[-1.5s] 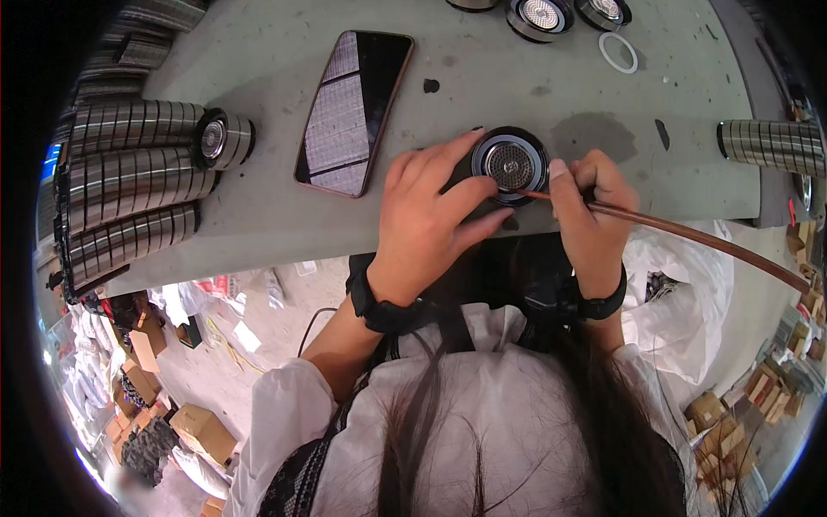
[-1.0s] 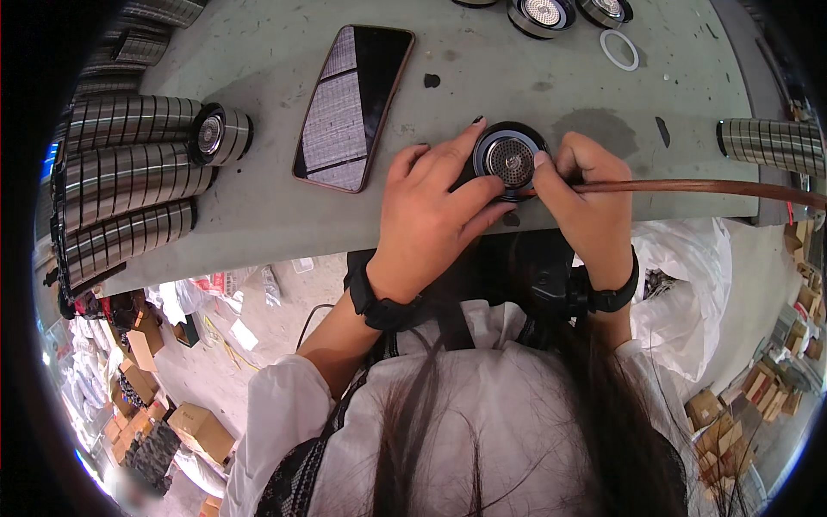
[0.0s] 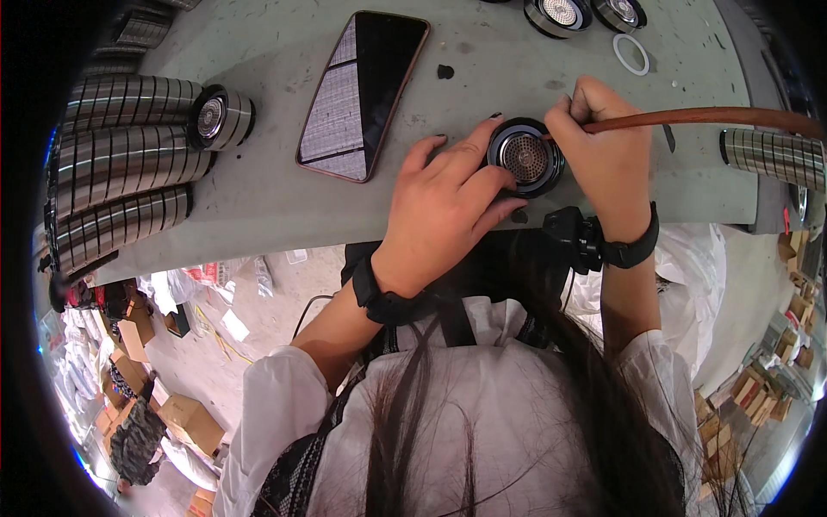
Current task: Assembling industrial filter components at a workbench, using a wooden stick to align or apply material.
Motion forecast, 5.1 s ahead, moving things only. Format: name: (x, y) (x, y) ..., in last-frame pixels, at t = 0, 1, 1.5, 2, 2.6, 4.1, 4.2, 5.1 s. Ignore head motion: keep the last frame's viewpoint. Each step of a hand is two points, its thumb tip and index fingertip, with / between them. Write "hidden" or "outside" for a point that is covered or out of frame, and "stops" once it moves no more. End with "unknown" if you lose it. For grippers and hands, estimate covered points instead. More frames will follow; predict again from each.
long wooden stick: (691, 115) (664, 107) (648, 92) (692, 145) (689, 140) (697, 163) (697, 157) (689, 199)
round steel filter with black rim: (525, 156) (522, 162) (523, 156) (368, 106) (200, 111) stops
round steel filter with black rim: (557, 13) (557, 13) (557, 13) (557, 13) (557, 13) (519, 143) (525, 141) (540, 145)
left hand: (508, 207)/(497, 184) (507, 205)/(494, 167) (508, 204)/(491, 161) (390, 157)/(347, 143) (224, 133)/(201, 127) (504, 185)/(518, 152) (507, 187)/(522, 152) (508, 192)/(517, 160)
right hand: (553, 113)/(580, 123) (498, 126)/(539, 132) (519, 157)/(559, 150) (636, 91)/(646, 117) (618, 81)/(630, 114) (617, 87)/(614, 107) (624, 86)/(621, 106) (572, 142)/(591, 170)

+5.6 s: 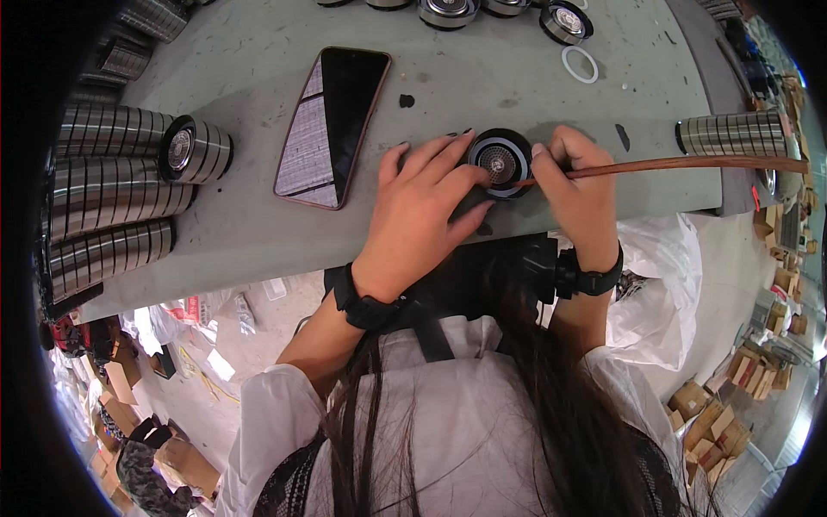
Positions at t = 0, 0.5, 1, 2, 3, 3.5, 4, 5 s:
long wooden stick: (665, 163) (657, 167) (658, 133) (675, 155) (621, 90) (618, 104) (639, 121) (670, 171)
left hand: (478, 207)/(481, 178) (480, 207)/(483, 183) (478, 207)/(479, 185) (483, 204)/(481, 182) (480, 203)/(481, 185) (481, 203)/(496, 191) stops
right hand: (534, 149)/(561, 172) (519, 158)/(544, 178) (532, 156)/(559, 168) (525, 124)/(549, 132) (486, 138)/(522, 140) (483, 137)/(522, 145) (484, 126)/(516, 137) (539, 122)/(563, 139)

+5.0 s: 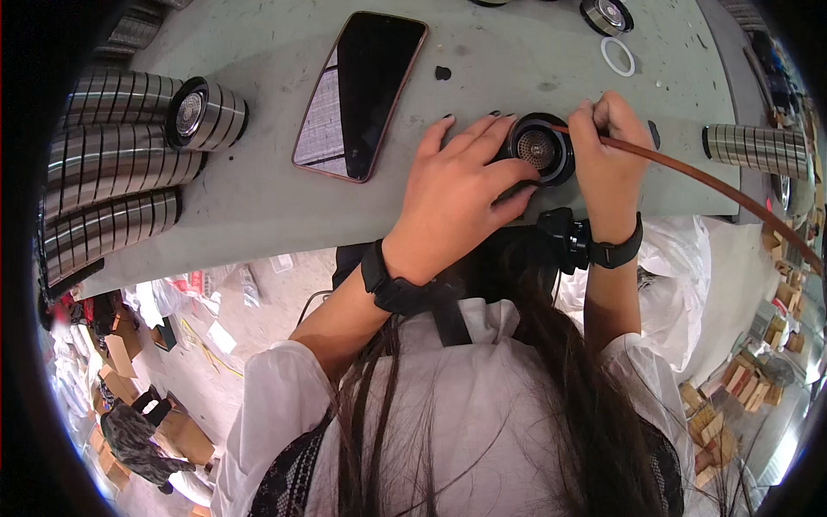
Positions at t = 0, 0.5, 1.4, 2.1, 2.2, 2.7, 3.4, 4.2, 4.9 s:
long wooden stick: (704, 177) (707, 195) (695, 167) (690, 216) (679, 216) (644, 271) (588, 224) (631, 227) (557, 213)
round steel filter with black rim: (538, 149) (539, 149) (540, 150) (536, 148) (533, 138) (492, 95) (482, 95) (508, 111) (507, 105)
perforated metal strainer disc: (535, 149) (536, 149) (537, 150) (538, 151) (535, 145) (527, 138) (520, 125) (513, 120) hidden
left hand: (516, 193)/(524, 175) (517, 192)/(524, 172) (522, 192)/(524, 175) (518, 187)/(540, 146) (516, 177)/(536, 139) (500, 139)/(478, 100) (464, 95)/(493, 92) (492, 124)/(479, 78) (495, 121)/(480, 75)
right hand: (578, 110)/(601, 130) (587, 129)/(608, 148) (569, 107)/(595, 123) (637, 152)/(642, 184) (625, 157)/(629, 186) (604, 154)/(598, 137) (523, 147)/(546, 117) (566, 113)/(558, 82) (512, 116)/(523, 84)

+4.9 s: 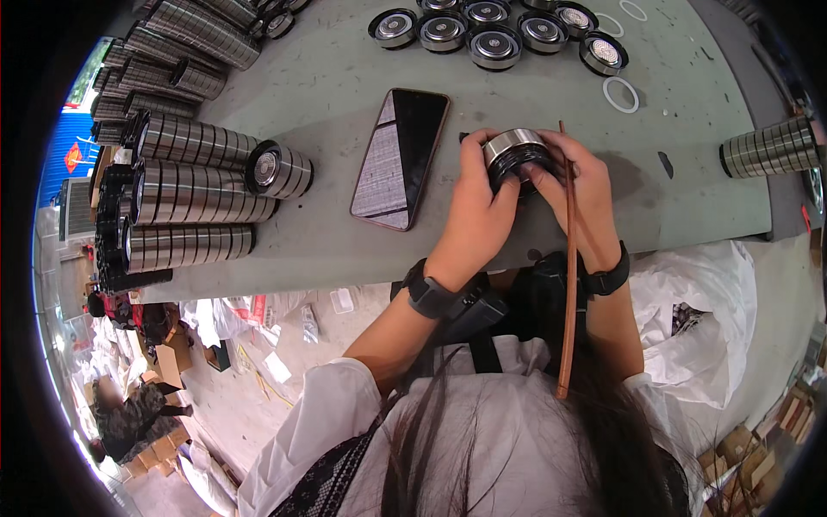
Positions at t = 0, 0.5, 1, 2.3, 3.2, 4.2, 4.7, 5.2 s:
long wooden stick: (571, 252) (566, 257) (547, 255) (604, 272) (585, 270) (650, 244) (638, 248) (488, 283)
round steel filter with black rim: (519, 160) (517, 156) (520, 148) (510, 153) (496, 165) (294, 165) (263, 170) (377, 199)
perforated metal strainer disc: hidden hidden hidden hidden hidden (299, 162) (339, 182) (377, 202)
left hand: (510, 175)/(493, 137) (506, 167)/(493, 132) (510, 163)/(494, 125) (527, 161)/(498, 114) (508, 178)/(478, 131) (343, 169)/(265, 142) (296, 169)/(235, 155) (321, 196)/(380, 163)
right hand: (524, 169)/(533, 139) (521, 159)/(531, 137) (519, 152)/(532, 135) (514, 150)/(520, 124) (506, 173)/(506, 132) (554, 145)/(535, 121) (548, 156)/(528, 147) (399, 241)/(388, 151)

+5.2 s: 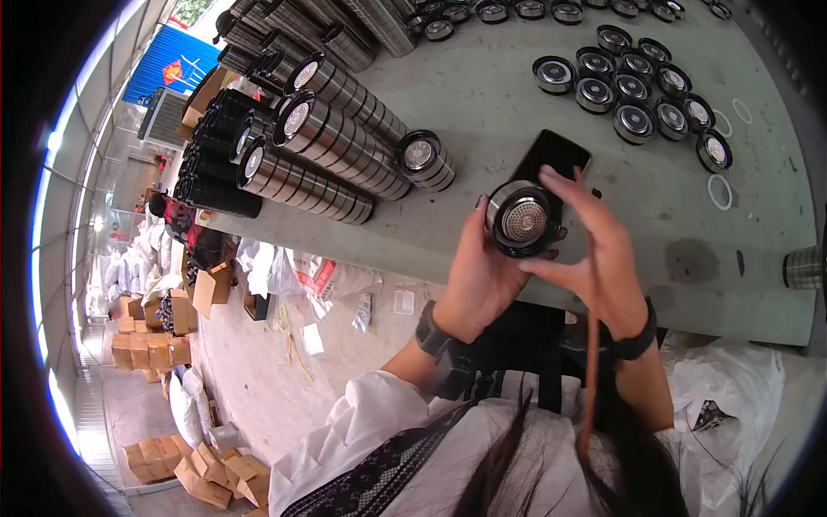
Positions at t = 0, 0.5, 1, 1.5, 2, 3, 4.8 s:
long wooden stick: (593, 317) (523, 226) (488, 191) (472, 197) (709, 162) (749, 181) (745, 211)
round steel filter with black rim: (523, 218) (435, 147) (413, 142) (420, 150) (404, 148) stops
perforated metal strainer disc: (523, 221) (428, 148) (408, 142) (416, 151) (403, 147) stops
round steel filter with black rim: (633, 123) (633, 123) (633, 123) (633, 123) (633, 141) (630, 182) (631, 250)
left hand: (471, 198)/(528, 189) (394, 191)/(461, 168) (430, 212)/(449, 200) (462, 213)/(462, 198) (473, 206)/(466, 169) (619, 207)/(628, 162) (614, 283)/(614, 261)
right hand: (531, 260)/(550, 183) (437, 140)/(447, 119) (415, 136)/(425, 124) (425, 159)/(424, 119) (636, 86)/(601, 96) (690, 139)/(687, 166) (650, 233)/(665, 251)

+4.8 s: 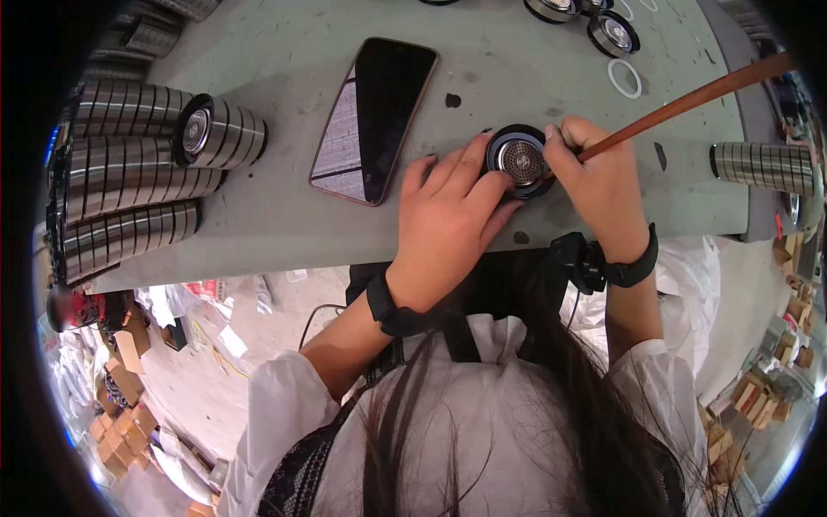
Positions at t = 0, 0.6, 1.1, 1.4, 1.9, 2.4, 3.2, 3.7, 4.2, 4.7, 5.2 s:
long wooden stick: (678, 106) (682, 91) (666, 73) (655, 74) (647, 73) (585, 70) (681, 105) (667, 94) (680, 176) (682, 182) (682, 182)
round steel filter with black rim: (521, 162) (521, 158) (519, 157) (519, 157) (515, 162) (513, 162) (522, 159) (516, 158) (503, 149) (182, 131) (184, 116)
left hand: (506, 206)/(500, 181) (507, 202)/(500, 179) (506, 203)/(499, 181) (506, 203)/(498, 182) (508, 206)/(487, 163) (508, 205)/(478, 143) (507, 202)/(493, 168) (507, 202)/(490, 158) (502, 190)/(515, 112) (220, 136)/(171, 99) (218, 109)/(175, 82)
right hand: (545, 138)/(568, 157) (536, 106)/(563, 126) (513, 94)/(544, 113) (498, 98)/(531, 113) (483, 123)/(524, 131) (491, 154)/(512, 154) (529, 103)/(557, 118) (536, 142)/(557, 160) (634, 128)/(624, 152) stops

